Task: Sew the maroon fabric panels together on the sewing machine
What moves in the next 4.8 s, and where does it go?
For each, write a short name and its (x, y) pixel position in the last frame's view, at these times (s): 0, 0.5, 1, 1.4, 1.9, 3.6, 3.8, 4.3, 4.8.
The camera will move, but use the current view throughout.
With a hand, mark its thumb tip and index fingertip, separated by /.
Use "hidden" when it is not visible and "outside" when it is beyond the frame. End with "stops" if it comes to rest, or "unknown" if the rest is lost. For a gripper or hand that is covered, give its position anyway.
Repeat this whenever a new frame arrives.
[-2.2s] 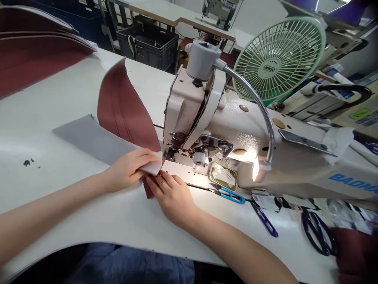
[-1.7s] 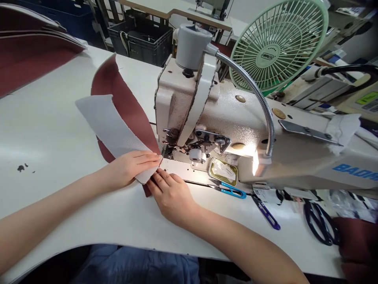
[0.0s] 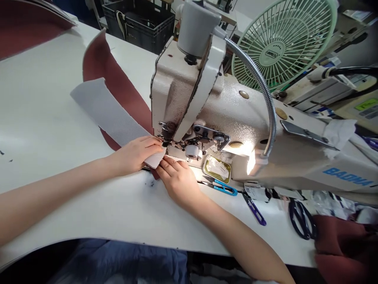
curved maroon fabric panel: (118, 88) (119, 86) (126, 82) (131, 78) (135, 78) (121, 95) (92, 100) (99, 98) (101, 97)
gray-backed maroon fabric strip: (111, 118) (113, 116) (121, 111) (122, 109) (120, 105) (73, 137) (50, 161) (76, 139) (78, 138)
small white tape piece: hidden hidden hidden hidden hidden hidden (156, 170) (157, 161) (156, 159)
left hand: (151, 155)/(164, 152) (149, 154)/(163, 152) (156, 152)/(157, 157) (155, 149)/(161, 153) (157, 141)/(163, 149) (132, 164)/(144, 165) (132, 174)/(147, 168) (140, 167)/(154, 164) (138, 168)/(154, 162)
right hand: (161, 173)/(155, 166) (163, 176)/(160, 178) (161, 172)/(155, 165) (160, 170)/(158, 158) (160, 163)/(159, 150) (174, 169)/(168, 166) (168, 175)/(158, 173) (158, 167)/(155, 162) (156, 168)/(154, 162)

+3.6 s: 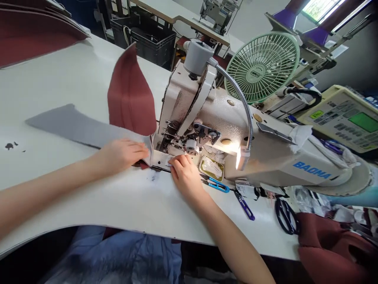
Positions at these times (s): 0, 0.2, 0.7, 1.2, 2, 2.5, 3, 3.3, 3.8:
curved maroon fabric panel: (132, 99) (107, 101) (112, 100) (115, 99) (118, 101) (117, 102) (121, 96) (138, 98) (138, 94)
gray-backed maroon fabric strip: (89, 131) (66, 151) (85, 128) (94, 128) (99, 130) (94, 131) (101, 122) (116, 115) (118, 114)
small white tape piece: hidden (157, 166) (158, 158) (157, 156) (158, 159) (156, 159) (158, 147) (164, 148) (163, 150)
left hand: (137, 158)/(147, 161) (136, 168)/(149, 163) (143, 162)/(156, 160) (141, 163)/(156, 158) (143, 164)/(154, 163) (139, 165)/(152, 166) (144, 155)/(158, 150) (150, 151)/(165, 148) (151, 151)/(161, 149)
right hand: (173, 166)/(167, 163) (168, 171)/(158, 169) (159, 163)/(156, 159) (157, 164)/(155, 159) (158, 164)/(157, 160) (160, 166)/(154, 164) (163, 161)/(157, 154) (167, 160)/(163, 152) (164, 163)/(159, 157)

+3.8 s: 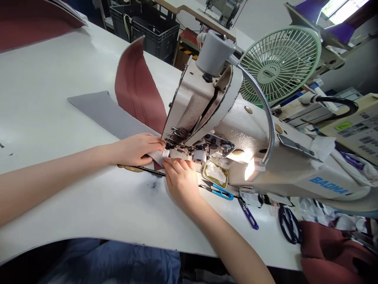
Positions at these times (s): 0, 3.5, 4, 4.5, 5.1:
curved maroon fabric panel: (139, 92) hidden (26, 93) stops
gray-backed maroon fabric strip: (115, 120) (83, 262) outside outside (41, 151)
curved maroon panel with white backing: hidden hidden outside (3, 231) (79, 212)

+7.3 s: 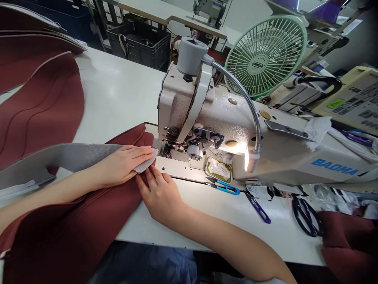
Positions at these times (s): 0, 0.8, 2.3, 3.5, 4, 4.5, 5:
gray-backed maroon fabric strip: (80, 155) (98, 152) (102, 140) (104, 124) (105, 125) (102, 131) (90, 160)
curved maroon panel with white backing: (77, 225) (100, 214) (118, 198) (121, 184) (120, 181) (117, 186) (100, 213)
left hand: (139, 166)/(155, 156) (154, 164)/(167, 158) (160, 155)/(161, 160) (165, 137)/(168, 144) (167, 142)/(167, 148) (161, 149)/(163, 156) (146, 176)/(154, 175)
right hand: (142, 191)/(138, 174) (159, 187)/(154, 172) (160, 184)/(156, 173) (151, 169)/(155, 153) (154, 175)/(157, 159) unknown

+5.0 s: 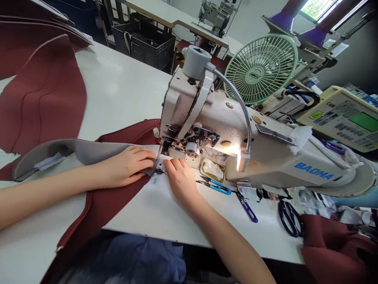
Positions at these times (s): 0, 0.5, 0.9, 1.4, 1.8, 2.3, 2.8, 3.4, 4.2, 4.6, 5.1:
gray-backed maroon fabric strip: (92, 150) (94, 164) (91, 162) (91, 163) (91, 163) (87, 162) (88, 162) (106, 147) (111, 150) (114, 144) (127, 133)
curved maroon panel with white backing: (97, 201) (105, 209) (100, 210) (102, 207) (104, 205) (101, 207) (101, 209) (110, 199) (112, 207) (114, 194) (125, 181)
small white tape piece: hidden (163, 162) (159, 165) (159, 162) (159, 164) (160, 167) (159, 161) (165, 150) (167, 153) (167, 151) hidden
left hand: (144, 170)/(152, 170) (143, 177)/(157, 171) (141, 171)/(155, 162) (141, 172)/(156, 166) (142, 171)/(157, 167) (143, 175)/(155, 171) (140, 173)/(158, 164) (154, 158)/(167, 150) (152, 180)/(165, 159) (148, 171)/(166, 156) (156, 159)/(165, 150)
right hand: (167, 167)/(164, 164) (165, 164)/(165, 165) (157, 171)/(158, 165) (163, 172)/(159, 171) (163, 175)/(159, 174) (172, 175)/(162, 174) (164, 178)/(153, 168) (169, 164)/(164, 153) (165, 170)/(162, 166) (166, 167)/(162, 161) (170, 162)/(167, 149)

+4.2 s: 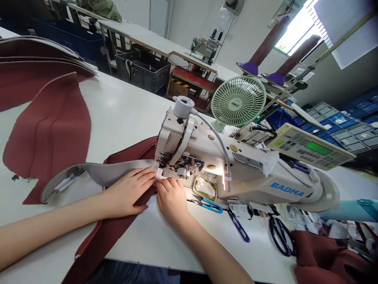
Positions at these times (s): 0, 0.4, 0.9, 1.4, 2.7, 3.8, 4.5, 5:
curved maroon fabric panel: (50, 130) (50, 130) (50, 130) (50, 130) outside outside outside outside
gray-backed maroon fabric strip: (106, 172) (110, 165) (122, 153) (120, 154) (100, 201) (108, 208) (100, 200) (100, 200)
curved maroon panel with white backing: (103, 233) (106, 218) (117, 203) (111, 202) (36, 125) (54, 124) stops
left hand: (145, 201)/(157, 179) (142, 193)/(159, 176) (149, 179)/(158, 170) (148, 183)/(159, 171) (9, 207)/(12, 218) outside unknown
right hand: (158, 190)/(154, 187) (159, 188)/(155, 181) (163, 182)/(160, 169) (163, 182)/(159, 170) (96, 175)/(99, 161) (127, 171)/(117, 158) (129, 168)/(119, 159) (125, 169)/(117, 156)

